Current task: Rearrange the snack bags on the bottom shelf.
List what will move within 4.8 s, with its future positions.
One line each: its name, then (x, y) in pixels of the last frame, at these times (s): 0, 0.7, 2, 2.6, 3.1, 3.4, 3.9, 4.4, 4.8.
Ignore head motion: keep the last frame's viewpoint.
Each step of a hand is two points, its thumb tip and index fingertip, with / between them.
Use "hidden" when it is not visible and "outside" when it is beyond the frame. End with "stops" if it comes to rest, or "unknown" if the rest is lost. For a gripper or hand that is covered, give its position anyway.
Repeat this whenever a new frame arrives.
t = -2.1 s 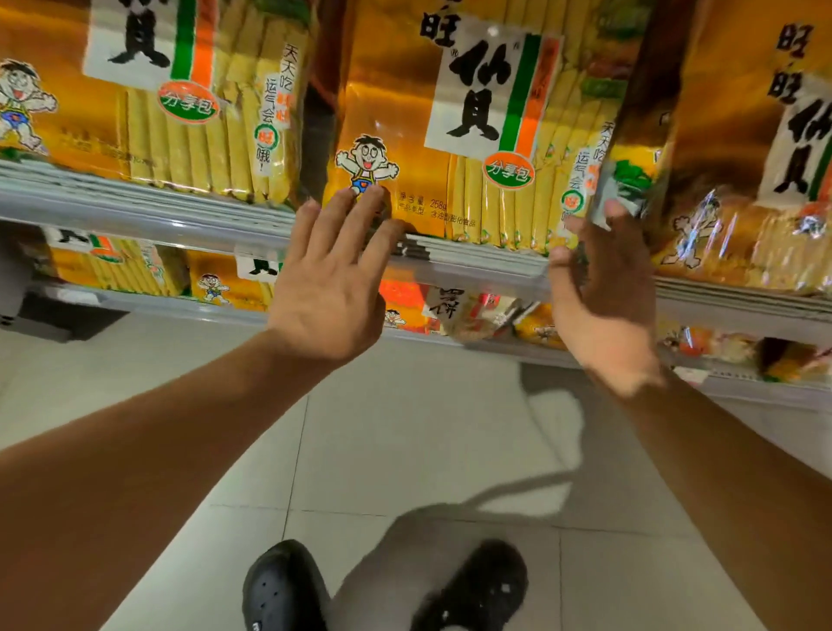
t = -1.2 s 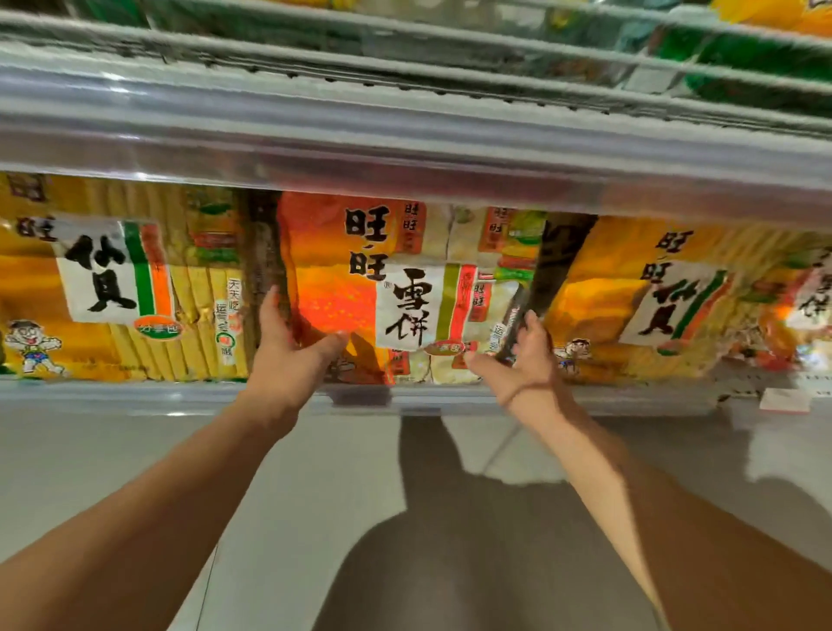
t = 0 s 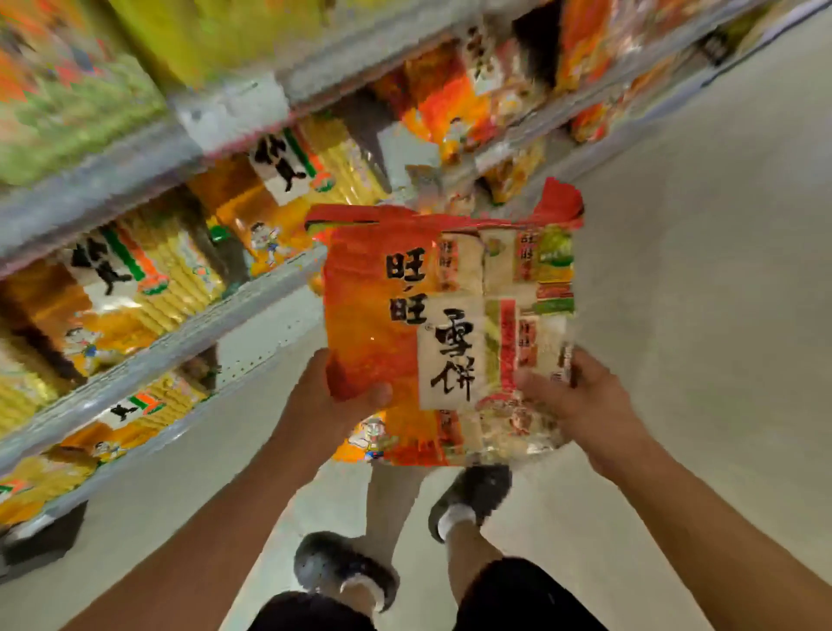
orange-red snow rice cracker bag: (449, 336) outside (636, 151) (578, 156) (572, 137) (519, 125) (509, 140) (508, 137) (543, 143)
yellow senbei rice cracker bag: hidden hidden (563, 141) (511, 148) (520, 179) (520, 211) (541, 241) (543, 231) (561, 216)
left hand: (392, 386)/(362, 356) (811, 151)/(734, 98) (617, 184)/(576, 180) (502, 167)/(485, 172) (508, 204)/(485, 200) (506, 243)/(493, 240) (533, 276)/(512, 276) (533, 267)/(509, 266) (547, 253)/(521, 253)
right hand: (515, 377)/(523, 351) outside (654, 177)/(648, 166) (602, 167)/(592, 158) (594, 148)/(592, 136) (581, 109)/(581, 98) (524, 151)/(525, 142) (526, 162)/(525, 146) (558, 200)/(542, 194)

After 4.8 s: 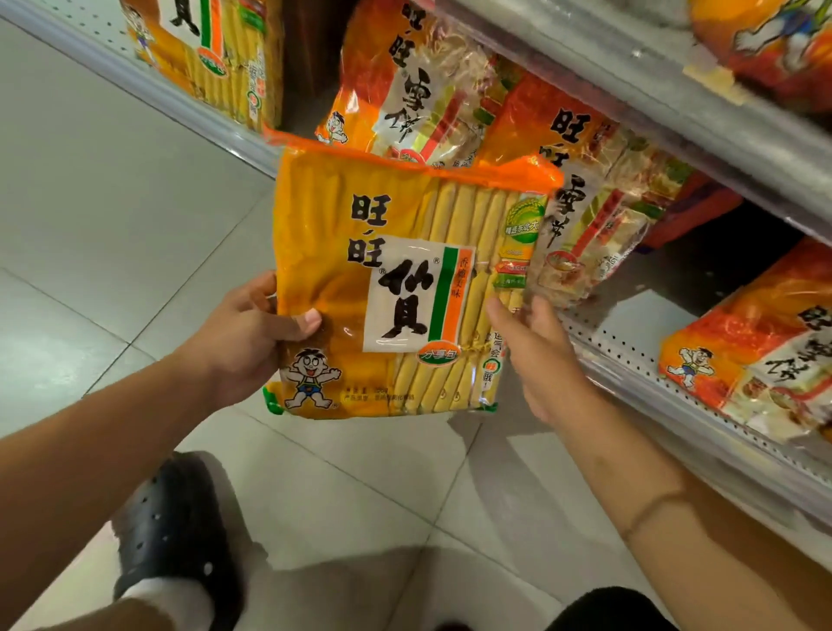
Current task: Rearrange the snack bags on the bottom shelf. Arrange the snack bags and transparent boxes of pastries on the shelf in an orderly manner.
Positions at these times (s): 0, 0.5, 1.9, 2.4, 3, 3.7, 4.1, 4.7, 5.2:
yellow senbei rice cracker bag: (400, 284) hidden outside outside outside outside outside hidden hidden
left hand: (324, 316)/(326, 278) outside outside outside outside outside outside unknown
right hand: (480, 302)/(496, 289) (123, 67)/(226, 69) outside outside outside outside outside unknown

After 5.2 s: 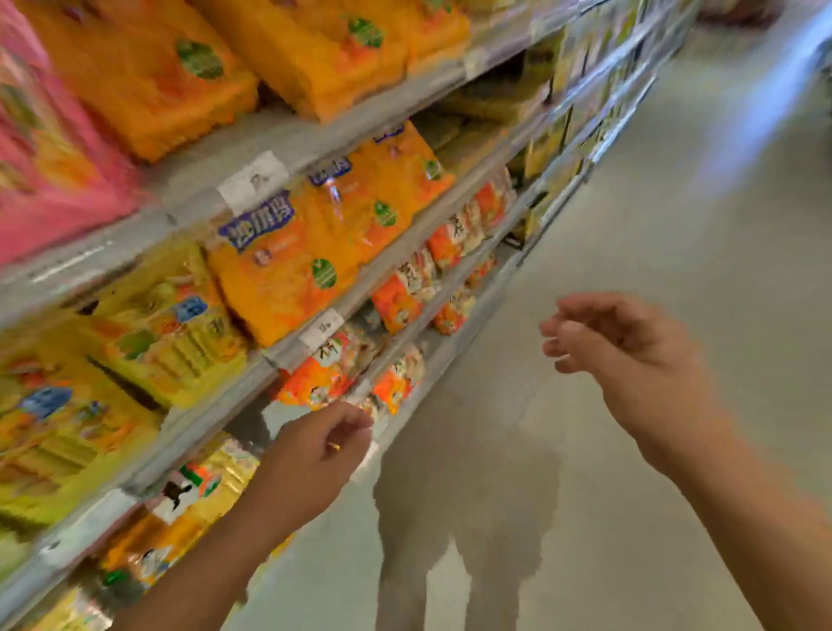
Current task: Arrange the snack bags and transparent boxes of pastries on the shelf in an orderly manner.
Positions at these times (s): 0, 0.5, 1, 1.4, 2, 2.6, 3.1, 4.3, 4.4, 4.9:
large orange sachima bag: hidden hidden outside outside outside outside outside (307, 139) (298, 138) (193, 52)
left hand: (367, 433)/(374, 434) (429, 232)/(438, 228) (402, 64)/(407, 61) outside outside outside unknown
right hand: (557, 328)/(560, 309) (593, 240)/(588, 215) (463, 95)/(454, 84) outside outside outside outside (355, 63)/(340, 73) (346, 68)/(331, 82) outside

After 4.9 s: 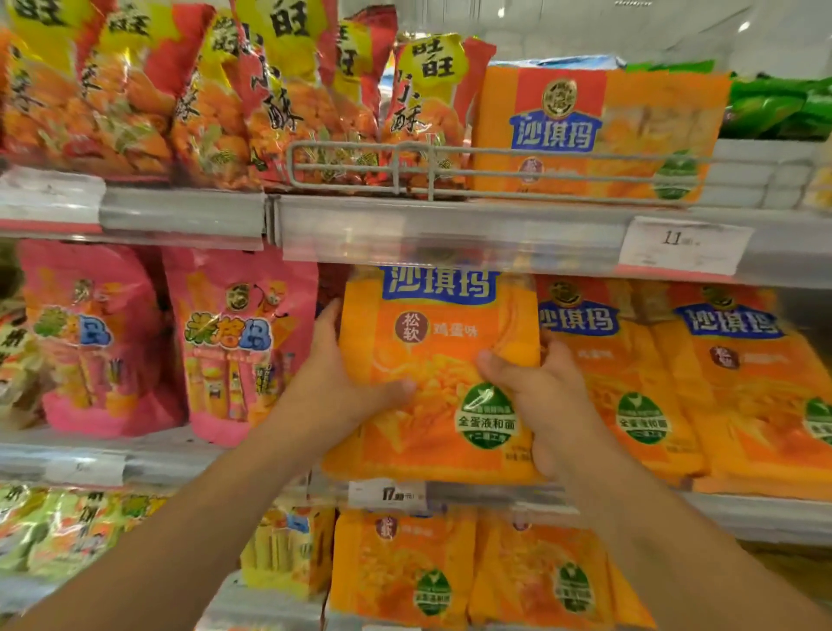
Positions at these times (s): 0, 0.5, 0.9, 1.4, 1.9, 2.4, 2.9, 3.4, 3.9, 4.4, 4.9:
large orange sachima bag: (435, 364) (420, 364) (425, 368) (414, 363) (423, 362) (421, 367) (416, 364) (427, 350) stops
left hand: (418, 388)/(349, 290) (398, 384)/(343, 294) (405, 385)/(353, 312) (419, 418)/(358, 338) (425, 429)/(366, 338) (518, 439)/(500, 368) (502, 461)/(484, 404) (604, 416)/(607, 359) outside outside outside
right hand: (468, 360)/(513, 324) (442, 355)/(466, 321) (456, 347)/(482, 300) (435, 388)/(453, 346) (435, 421)/(457, 363) (549, 425)/(569, 368) (555, 431)/(564, 379) (613, 465)/(603, 414) outside outside outside

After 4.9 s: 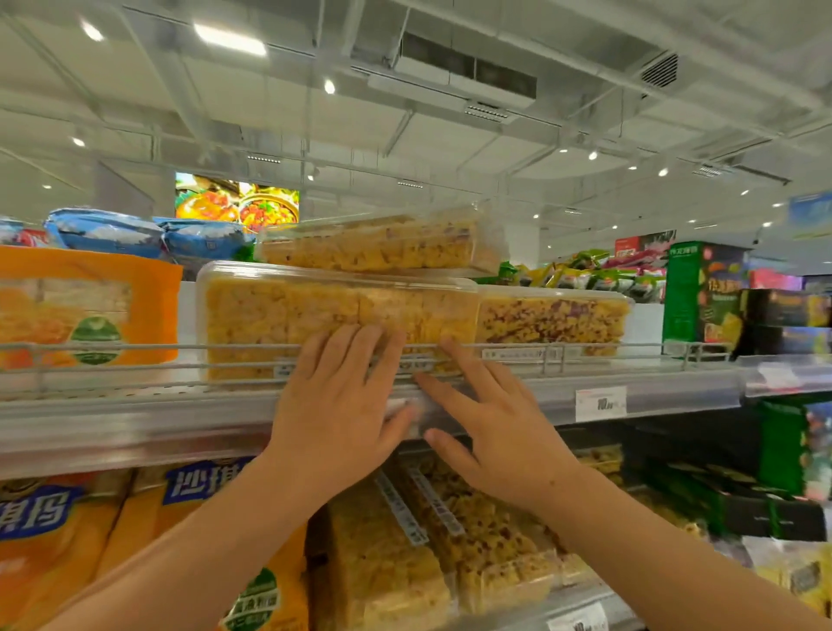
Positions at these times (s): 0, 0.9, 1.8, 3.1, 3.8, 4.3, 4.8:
clear box of cranberry sachima: (380, 243) (396, 246) (592, 286) (593, 309) (593, 327) stops
left hand: (405, 403)/(384, 335) (436, 373)/(377, 349) (512, 240)/(481, 245) (542, 334)/(522, 321) (548, 363)/(522, 312) (553, 369)/(514, 339) (544, 417)/(516, 372)
right hand: (427, 427)/(417, 374) (495, 198)/(484, 259) (721, 298)/(669, 271) (680, 306)/(658, 268) (663, 325)/(652, 294) (657, 324)/(636, 289) (621, 432)/(612, 371)

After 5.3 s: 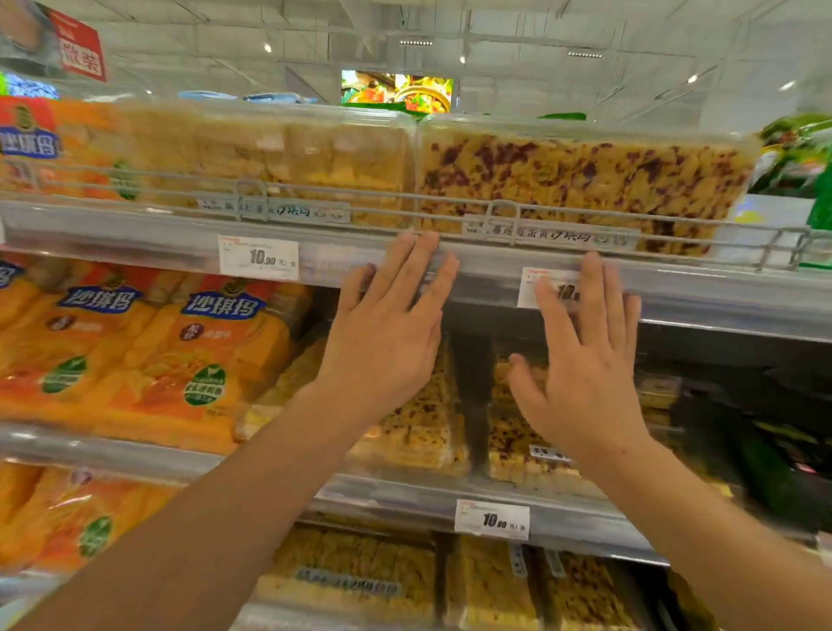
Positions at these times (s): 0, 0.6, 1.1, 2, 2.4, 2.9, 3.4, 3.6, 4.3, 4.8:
clear box of cranberry sachima: (419, 416) (411, 387) (426, 389) (580, 412) (582, 408) (592, 415) (598, 419) (596, 419) (595, 418) (606, 419)
left hand: (431, 313)/(438, 260) (399, 467)/(406, 420) (471, 478)/(469, 420) (532, 429)/(462, 359) (557, 447)/(467, 358) (532, 448)/(475, 359) (525, 445)/(490, 381) (521, 445)/(488, 386) (526, 454)/(481, 364) (519, 448)/(468, 371)
right hand: (516, 355)/(541, 283) (436, 411)/(444, 415) (472, 427)/(481, 416) (716, 420)/(705, 378) (705, 440)/(713, 367) (713, 462)/(717, 391) (719, 466)/(710, 425) (719, 466)/(711, 427) (719, 496)/(719, 420) (708, 513)/(728, 453)

